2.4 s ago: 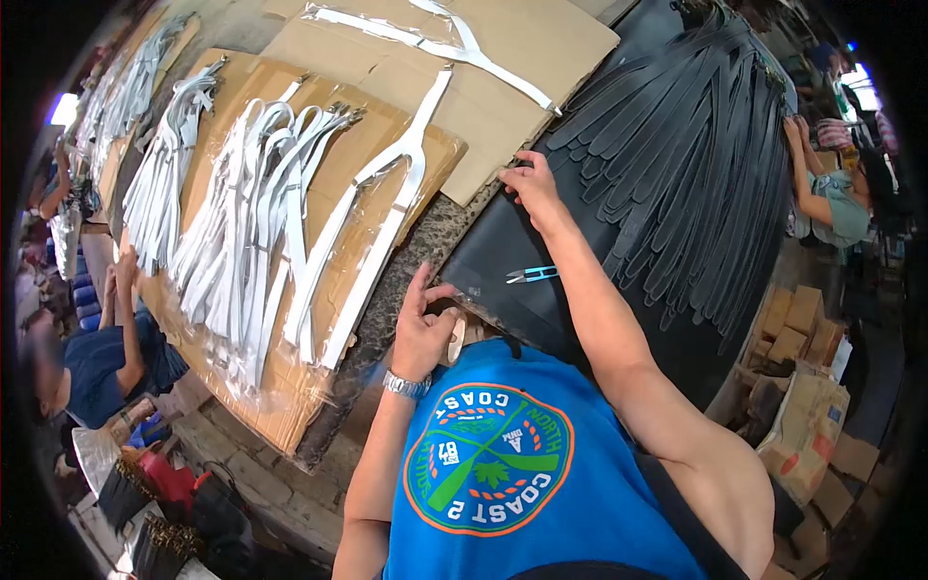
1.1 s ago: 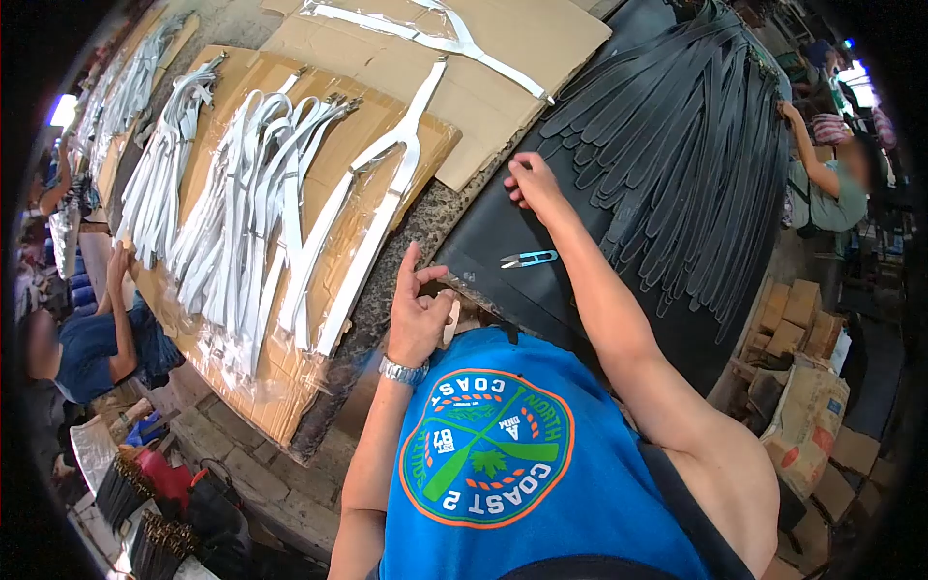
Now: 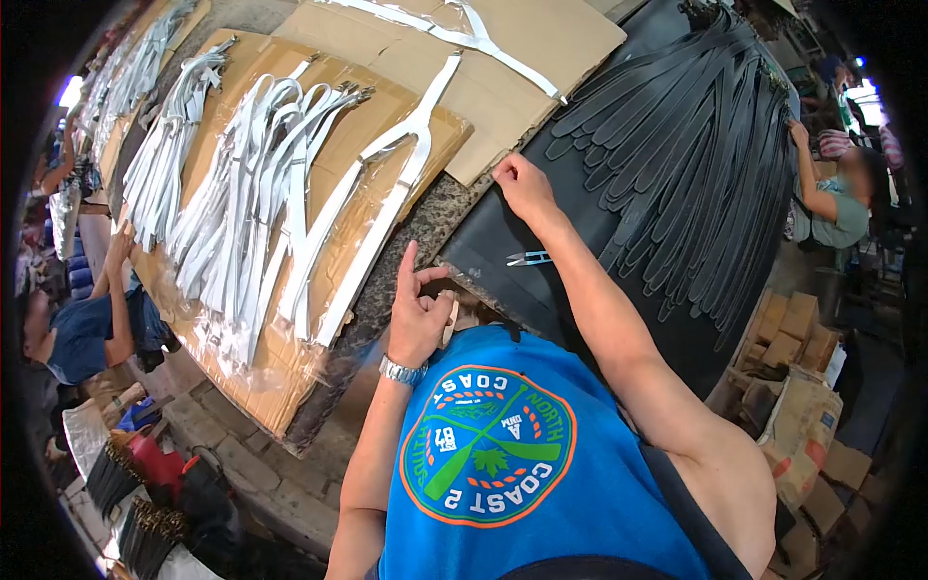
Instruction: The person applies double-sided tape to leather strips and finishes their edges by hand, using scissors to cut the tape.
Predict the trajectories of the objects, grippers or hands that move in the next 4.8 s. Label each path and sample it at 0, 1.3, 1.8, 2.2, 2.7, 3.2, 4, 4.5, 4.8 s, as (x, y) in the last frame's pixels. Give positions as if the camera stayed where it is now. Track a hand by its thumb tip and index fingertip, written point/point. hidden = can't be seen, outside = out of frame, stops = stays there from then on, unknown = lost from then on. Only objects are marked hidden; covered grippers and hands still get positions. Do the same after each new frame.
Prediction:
roll of clear yellowish tape: (450, 323) (441, 333) (482, 327) (516, 313) (497, 326) (415, 374) (352, 404) (351, 409) (351, 415)
left hand: (447, 296)/(412, 244) (440, 308)/(410, 259) (486, 305)/(463, 246) (511, 321)/(480, 245) (498, 337)/(455, 271) (416, 380)/(361, 333) (359, 410)/(309, 365) (354, 414)/(303, 373) (354, 418)/(303, 379)
right hand: (496, 173)/(503, 174) (509, 245)/(515, 238) (616, 434)/(618, 433) (601, 385)/(603, 384) (533, 310)/(537, 302) (430, 327)/(441, 326) (431, 288)/(441, 283) (424, 281)/(434, 285) (430, 294)/(431, 287)

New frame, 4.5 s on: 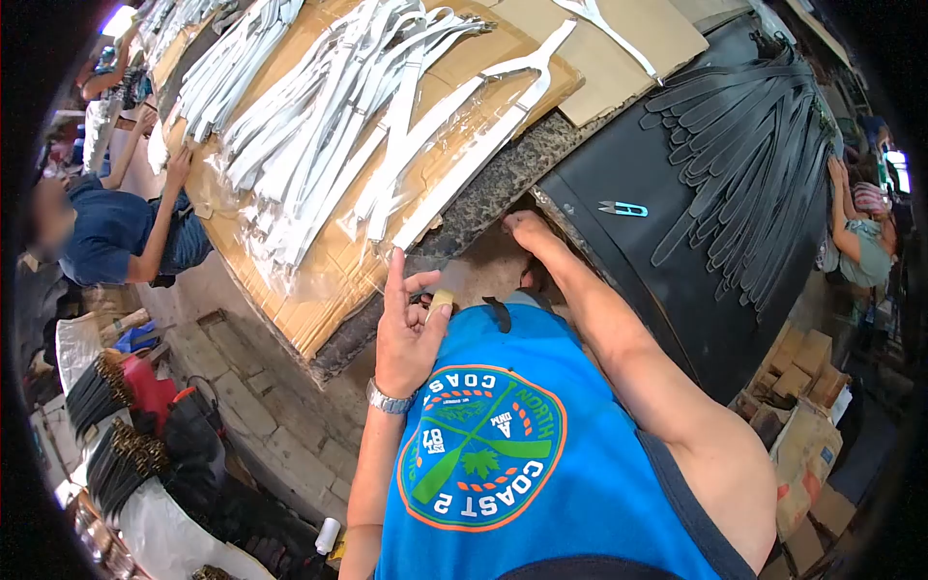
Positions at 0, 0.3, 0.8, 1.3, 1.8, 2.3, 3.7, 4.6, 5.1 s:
roll of clear yellowish tape: (441, 303) (438, 311) (428, 323) (433, 326) (483, 296) (568, 268) (587, 266) (582, 264) (578, 271)
light blue thread snips: (624, 209) (624, 209) (624, 209) (624, 209) (624, 209) (624, 209) (624, 206) (619, 213) (632, 244)
left hand: (442, 312)/(394, 249) (438, 318)/(391, 258) (435, 327)/(388, 271) (439, 332)/(391, 278) (489, 307)/(424, 252) (571, 284)/(529, 212) (582, 231)/(584, 229) (576, 225)/(581, 220) (578, 236)/(562, 212)
right hand: (504, 216)/(510, 225) (505, 233)/(505, 228) (513, 226)/(516, 222) (508, 222)/(512, 219) (503, 247)/(500, 247) (580, 263)/(565, 251) (635, 220)/(638, 197) (624, 223)/(627, 216) (626, 254)/(617, 243)

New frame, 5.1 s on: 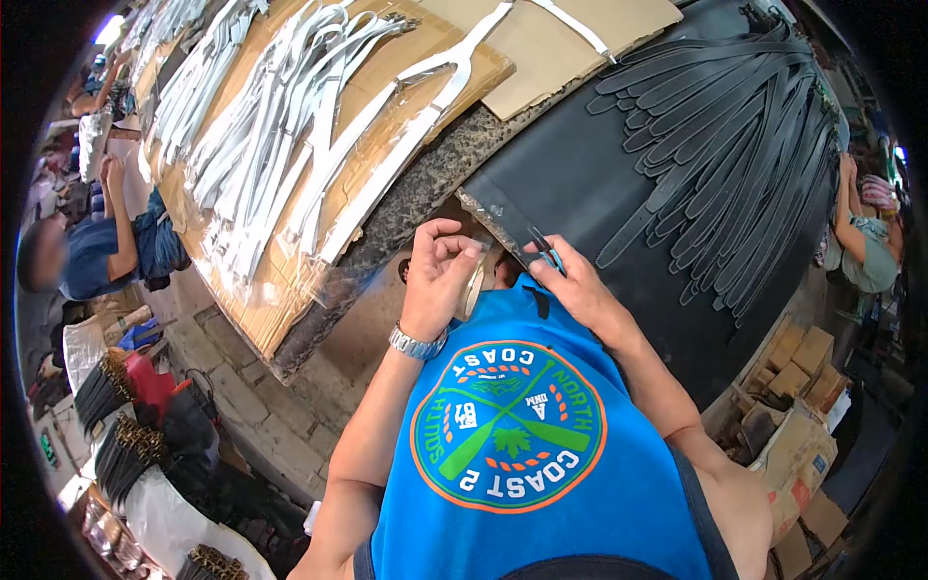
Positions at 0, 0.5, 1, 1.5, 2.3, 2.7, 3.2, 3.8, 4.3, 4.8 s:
roll of clear yellowish tape: (473, 287) (471, 286) (477, 286) (469, 287) (460, 305) (462, 304) (466, 300) (463, 268) (447, 290) (442, 293)
light blue thread snips: (548, 252) (504, 233) (558, 175) (496, 258) (487, 266) (489, 264) (544, 217) (564, 212) stops
left hand: (471, 250)/(457, 225) (473, 258)/(458, 233) (481, 250)/(470, 224) (461, 256)/(462, 246) (464, 270)/(470, 250) (469, 270)/(473, 250) (469, 265)/(475, 241) (478, 260)/(458, 208) (447, 255)/(425, 214) (443, 254)/(424, 213)
right hand: (533, 266)/(530, 252) (486, 247)/(492, 245) (539, 182)/(543, 182) (497, 265)/(491, 260) (490, 269)/(481, 276) (492, 270)/(486, 279) (535, 227)/(535, 191) (500, 241)/(495, 215) (540, 112)/(554, 99) (532, 96)/(553, 89)

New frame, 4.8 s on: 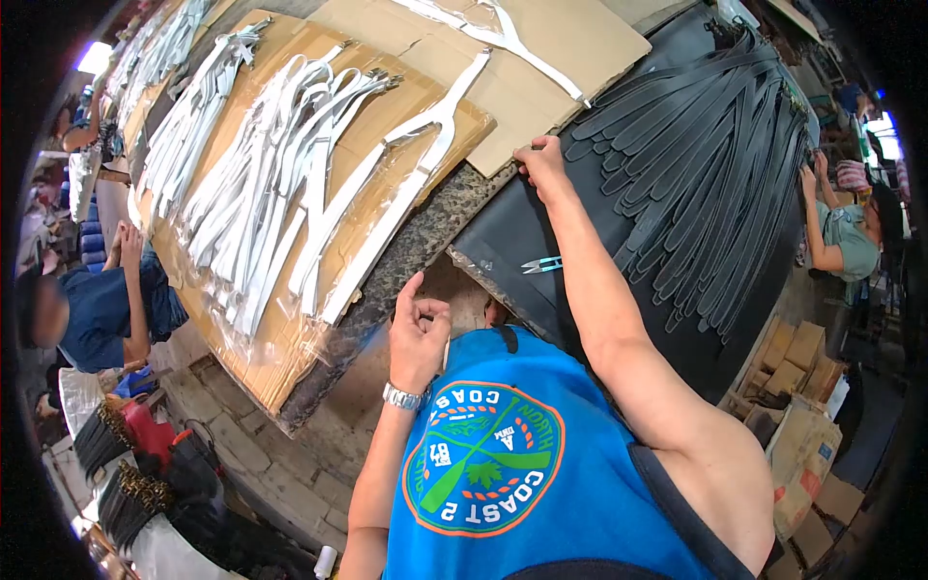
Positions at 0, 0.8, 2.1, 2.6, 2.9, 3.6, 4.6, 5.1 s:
roll of clear yellowish tape: (444, 351) (447, 338) (476, 338) (471, 336) (474, 335) (470, 330) (479, 332) (480, 326)
light blue thread snips: (544, 265) (544, 265) (544, 265) (544, 267) (532, 279) (489, 296) (517, 284) (511, 283)
left hand: (442, 316)/(420, 277) (445, 323)/(416, 277) (482, 316)/(484, 299) (480, 318)/(480, 295) (471, 313)/(476, 293) (465, 310)/(473, 292) (472, 312)/(483, 291) (479, 314)/(467, 267)
right hand: (513, 150)/(532, 141) (526, 189)/(534, 171) (491, 283)/(487, 257) (546, 282)/(546, 259) (536, 288)/(538, 278) (495, 295)/(489, 310) (492, 298)/(489, 293) (488, 296)/(488, 297)

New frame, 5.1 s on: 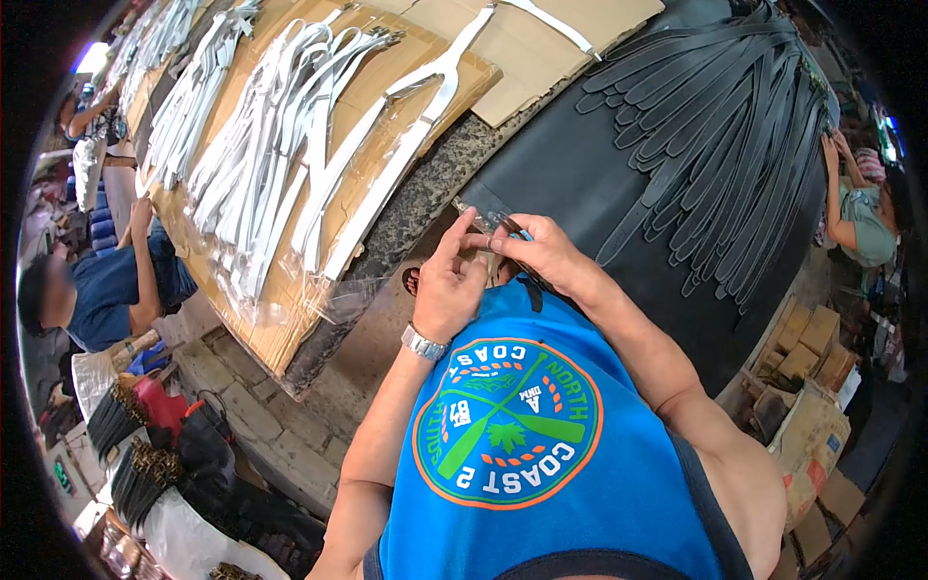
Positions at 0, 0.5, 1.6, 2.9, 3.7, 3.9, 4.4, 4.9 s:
roll of clear yellowish tape: (483, 275) (466, 272) (467, 286) (477, 271) stops
light blue thread snips: (516, 231) (521, 220) (561, 93) (500, 232) (516, 231) (517, 229) (504, 221) (503, 246)
left hand: (482, 263)/(470, 213) (474, 257)/(445, 206) (460, 262)/(431, 217) (481, 282)/(442, 214) (480, 273)/(463, 230) (476, 266)/(461, 227) (482, 264)/(483, 232) (479, 267)/(478, 230)
right hand: (492, 243)/(492, 246) (499, 234)/(502, 236) (541, 91)/(548, 99) (477, 247)/(480, 243) (493, 246)/(496, 247) (494, 245)/(497, 246) (490, 223)/(490, 229) (508, 246)/(503, 247)

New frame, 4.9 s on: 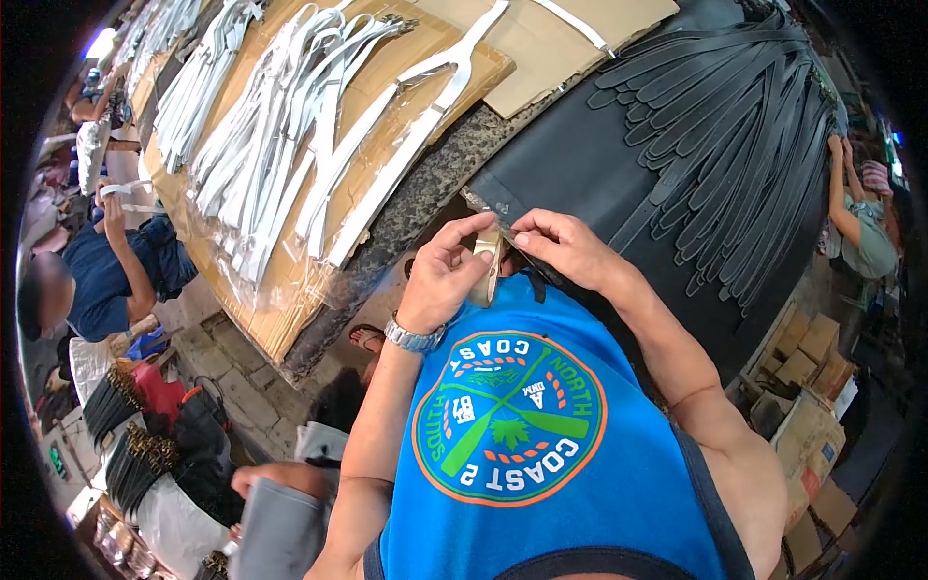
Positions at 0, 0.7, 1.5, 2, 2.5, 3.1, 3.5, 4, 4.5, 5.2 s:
light blue thread snips: (513, 236) (509, 237) (533, 217) (530, 217) (554, 114) (533, 110) (551, 171) (504, 221) (495, 229) (494, 235)
left hand: (488, 257)/(488, 219) (487, 265)/(488, 226) (496, 267)/(490, 216) (487, 244)/(460, 196) (471, 244)/(445, 202) (471, 247)/(449, 205) (464, 254)/(436, 198) (472, 255)/(437, 199) (468, 263)/(429, 201) (482, 273)/(462, 212)
right hand: (518, 237)/(512, 238) (507, 240)/(506, 253) (509, 229)/(510, 233) (508, 230)/(510, 231) (533, 118)/(541, 123) (515, 111)/(526, 116) (525, 180)/(524, 179) (474, 236)/(476, 233) (474, 243)/(482, 242) (479, 245)/(482, 246)

